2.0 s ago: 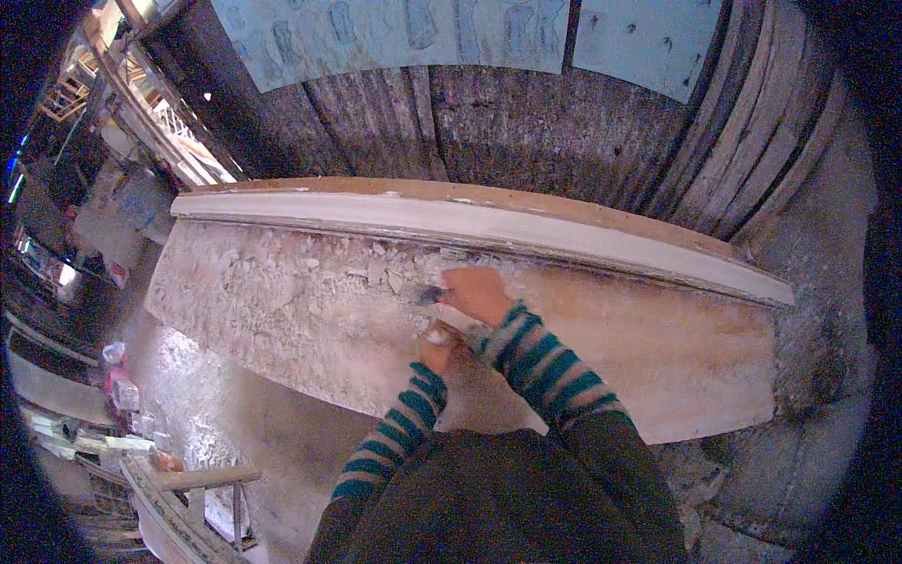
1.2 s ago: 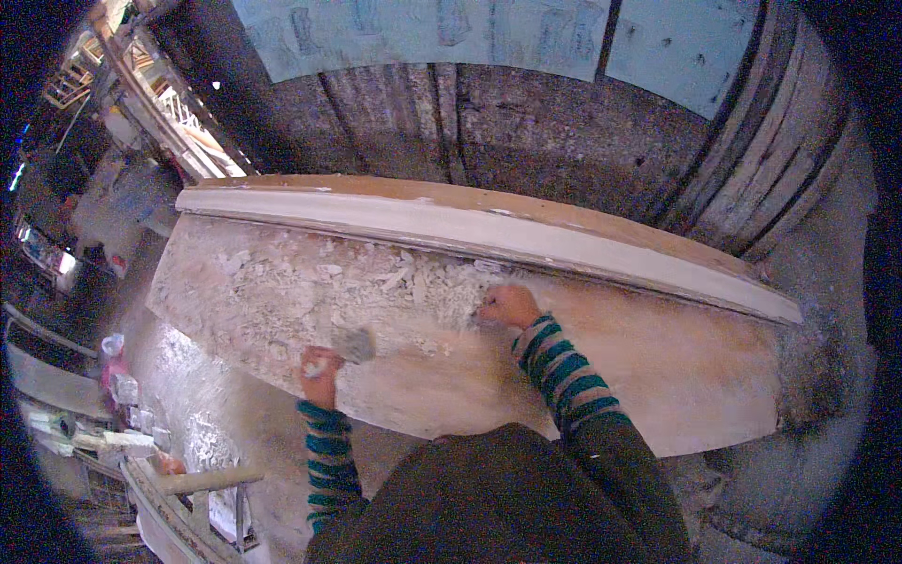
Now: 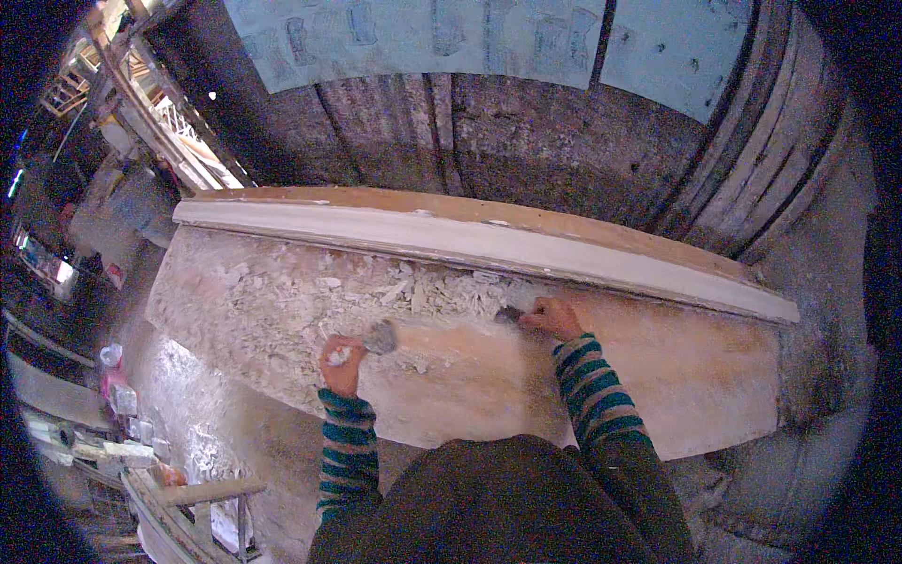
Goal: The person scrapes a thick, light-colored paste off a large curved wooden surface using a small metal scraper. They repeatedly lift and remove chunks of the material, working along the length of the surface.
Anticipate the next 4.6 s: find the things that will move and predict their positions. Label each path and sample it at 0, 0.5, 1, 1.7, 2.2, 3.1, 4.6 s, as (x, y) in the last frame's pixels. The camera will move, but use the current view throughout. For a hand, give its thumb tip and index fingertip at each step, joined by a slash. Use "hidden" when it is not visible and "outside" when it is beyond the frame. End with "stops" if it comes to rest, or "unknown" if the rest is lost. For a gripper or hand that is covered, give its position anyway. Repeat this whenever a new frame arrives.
metal putty scraper: (517, 317) (443, 299) (614, 377) (589, 391) (587, 383) (592, 401) (548, 331)
small dusty paintbrush: (371, 341) (460, 336) (332, 292) (399, 281) (496, 313) (506, 312) (400, 369)
left hand: (361, 349)/(352, 348) (450, 334)/(448, 332) (330, 293)/(325, 290) (394, 282)/(391, 280) (486, 312)/(480, 306) (497, 314)/(488, 309) (391, 380)/(383, 384)
right hand: (522, 322)/(537, 320) (449, 308)/(465, 296) (621, 389)/(634, 397) (595, 403)/(609, 407) (596, 401)/(610, 402) (598, 415)/(610, 421) (554, 337)/(562, 333)

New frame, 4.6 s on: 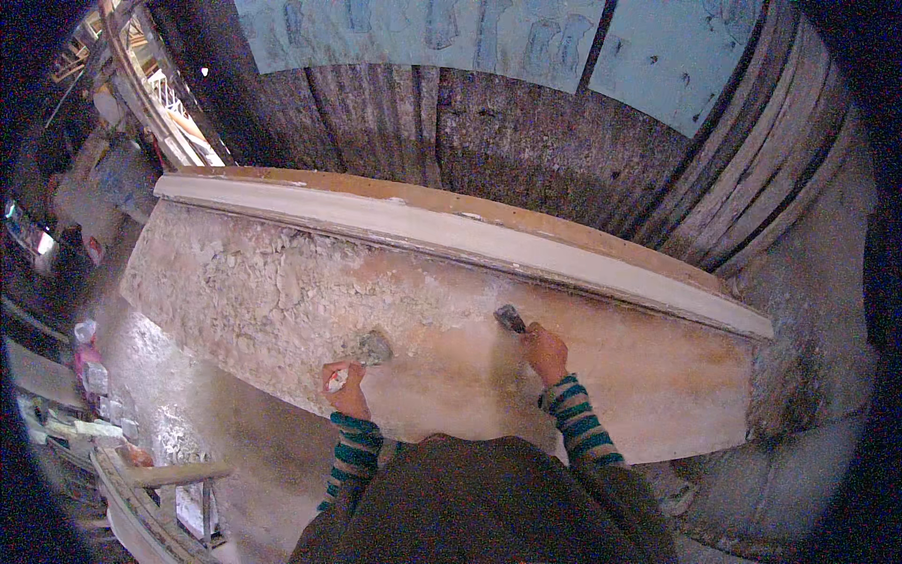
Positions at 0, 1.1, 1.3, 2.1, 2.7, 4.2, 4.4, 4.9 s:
metal putty scraper: (516, 326) (495, 317) (490, 318) (499, 312) (505, 330) (502, 343) (502, 341) (539, 378)
small dusty paintbrush: (365, 354) (385, 364) (388, 364) stops
left hand: (356, 364)/(347, 368) (374, 375)/(365, 378) (380, 376)/(372, 380) (391, 374)/(384, 377) stops
right hand: (522, 333)/(531, 329) (501, 327)/(510, 325) (496, 333)/(504, 331) (503, 323)/(514, 321) (510, 341)/(519, 340) (507, 352)/(514, 350) (504, 350)/(511, 347) (540, 389)/(550, 386)

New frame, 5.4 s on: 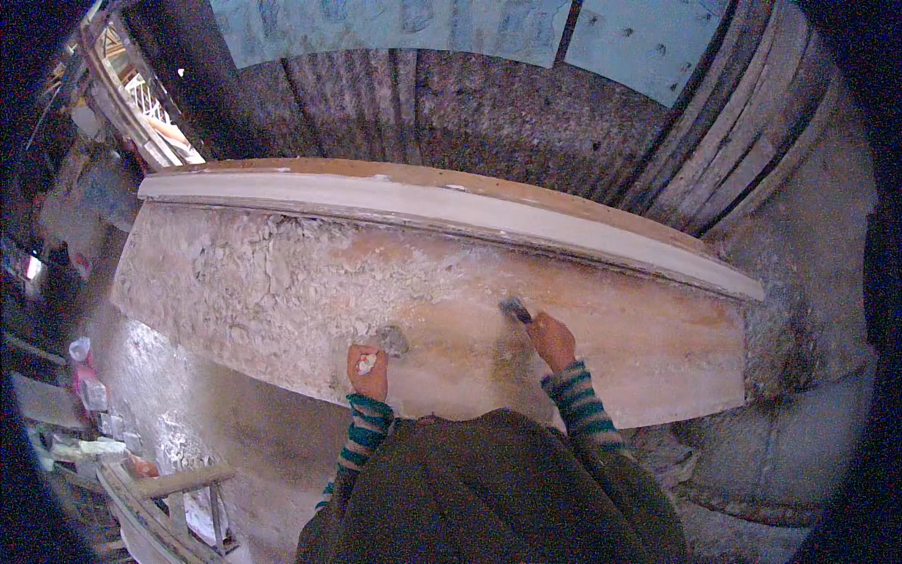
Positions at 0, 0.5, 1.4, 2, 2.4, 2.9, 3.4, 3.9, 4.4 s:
metal putty scraper: (521, 314) (507, 296) (522, 374) (528, 375) (531, 377) (616, 382) (624, 399) (623, 398) (565, 399)
small dusty paintbrush: (386, 345) (384, 342) (378, 344) (381, 343) (383, 343) (571, 361) (351, 325) (539, 371) (487, 381)
left hand: (382, 354)/(375, 355) (378, 350)/(371, 352) (373, 351)/(367, 354) (375, 350)/(369, 355) (378, 350)/(373, 354) (562, 366)/(558, 361) (358, 319)/(351, 317) (527, 367)/(523, 360) (480, 404)/(480, 403)
right hand: (528, 326)/(536, 323) (518, 311)/(527, 308) (533, 389)/(538, 383) (532, 385)/(539, 381) (534, 390)/(540, 382) (614, 399)/(616, 396) (624, 415)/(628, 411) (625, 413)/(632, 405) (577, 421)/(577, 407)

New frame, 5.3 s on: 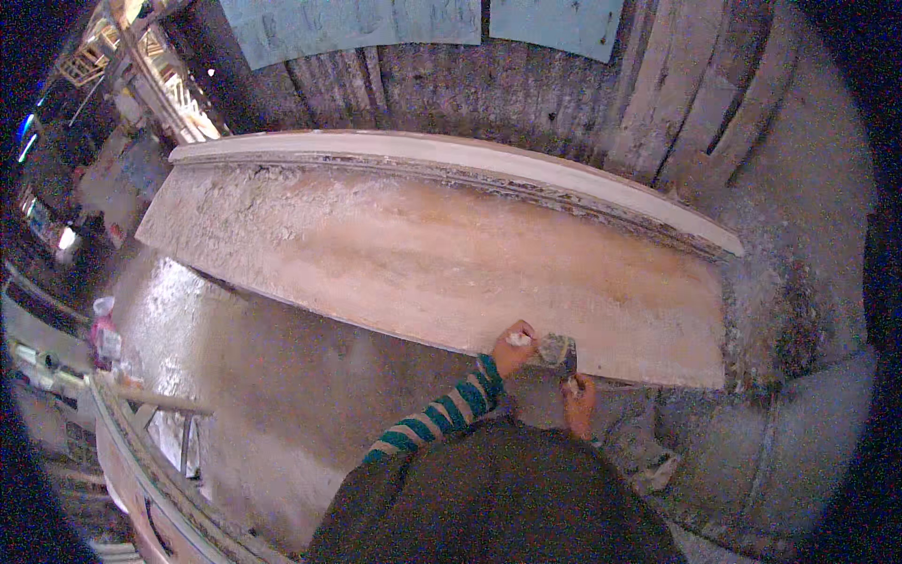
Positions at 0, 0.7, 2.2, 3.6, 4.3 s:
metal putty scraper: (569, 368) (582, 295) (567, 277) (529, 309) (539, 304)
small dusty paintbrush: (548, 347) (478, 294) (334, 224) (403, 220) (515, 238)
left hand: (530, 346)/(527, 341) (468, 296)/(464, 290) (339, 225)/(336, 217) (398, 213)/(396, 208) (510, 234)/(505, 229)
right hand: (565, 388)/(573, 377) (585, 321)/(590, 308) (565, 306)/(574, 294) (523, 337)/(534, 327) (530, 331)/(542, 320)

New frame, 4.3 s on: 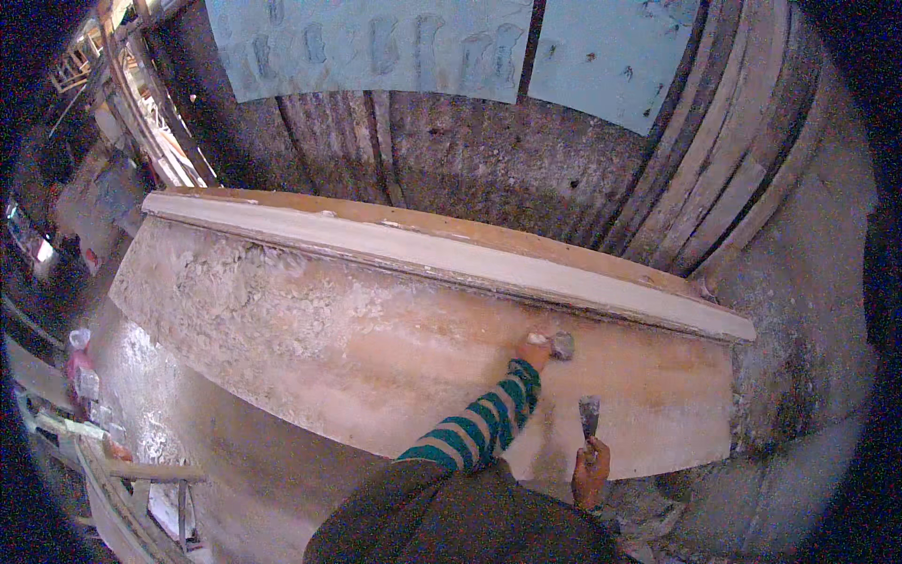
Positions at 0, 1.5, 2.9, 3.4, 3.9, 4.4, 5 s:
metal putty scraper: (589, 426) (420, 331) (443, 349) (402, 352) (298, 322) (217, 286) (330, 306)
small dusty paintbrush: (555, 344) (324, 344) (372, 329) (239, 303) (281, 342) (209, 304) (333, 328)
left hand: (550, 340)/(545, 335) (319, 348)/(313, 349) (364, 323)/(360, 320) (238, 301)/(234, 297) (290, 341)/(286, 337) (220, 305)/(218, 301) (337, 329)/(336, 324)
right hand: (581, 452)/(592, 441) (427, 340)/(433, 332) (454, 365)/(463, 360) (411, 369)/(420, 358) (290, 349)/(303, 335) (218, 312)/(226, 299) (325, 335)/(337, 328)

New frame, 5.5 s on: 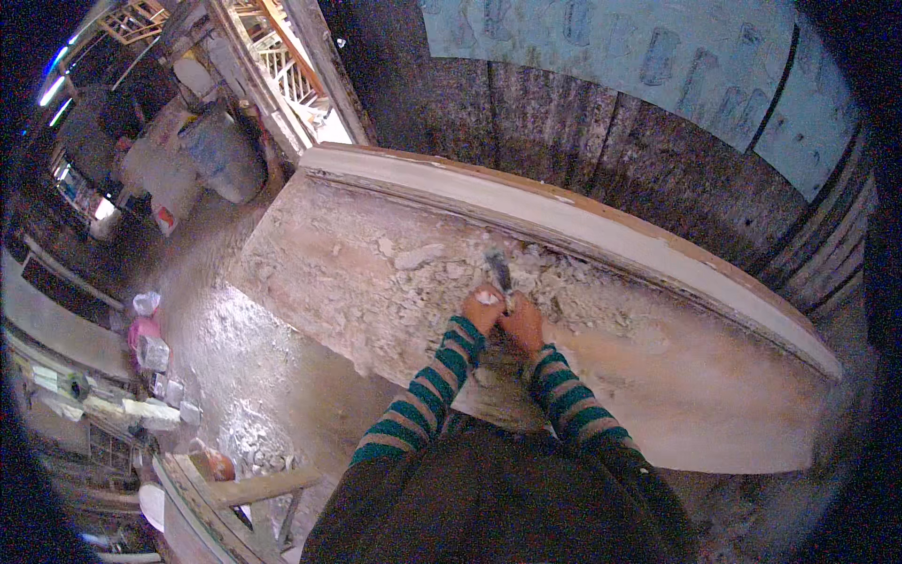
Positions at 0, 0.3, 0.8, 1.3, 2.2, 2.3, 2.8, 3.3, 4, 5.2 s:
metal putty scraper: (502, 278) (385, 244) (594, 382) (590, 405) (523, 323) (554, 318) (527, 270) (360, 239) (487, 320) (498, 374)
small dusty paintbrush: (489, 300) (379, 271) (381, 306) (384, 333) (516, 353) (514, 339) (504, 282) (351, 256) (481, 336) (488, 376)
left hand: (502, 303)/(497, 300) (397, 270)/(392, 267) (369, 306)/(362, 304) (367, 336)/(360, 335) (532, 358)/(530, 350) (562, 338)/(565, 331) (516, 281)/(514, 280) (365, 251)/(364, 250) (489, 339)/(489, 332) (500, 379)/(504, 368)
right hand: (492, 315)/(508, 303) (389, 282)/(401, 268) (596, 394)/(614, 394) (591, 419)/(608, 416) (522, 343)/(542, 336) (544, 345)/(571, 332) (508, 284)/(529, 289) (354, 257)/(374, 253) (469, 336)/(495, 331) (485, 397)/(510, 386)

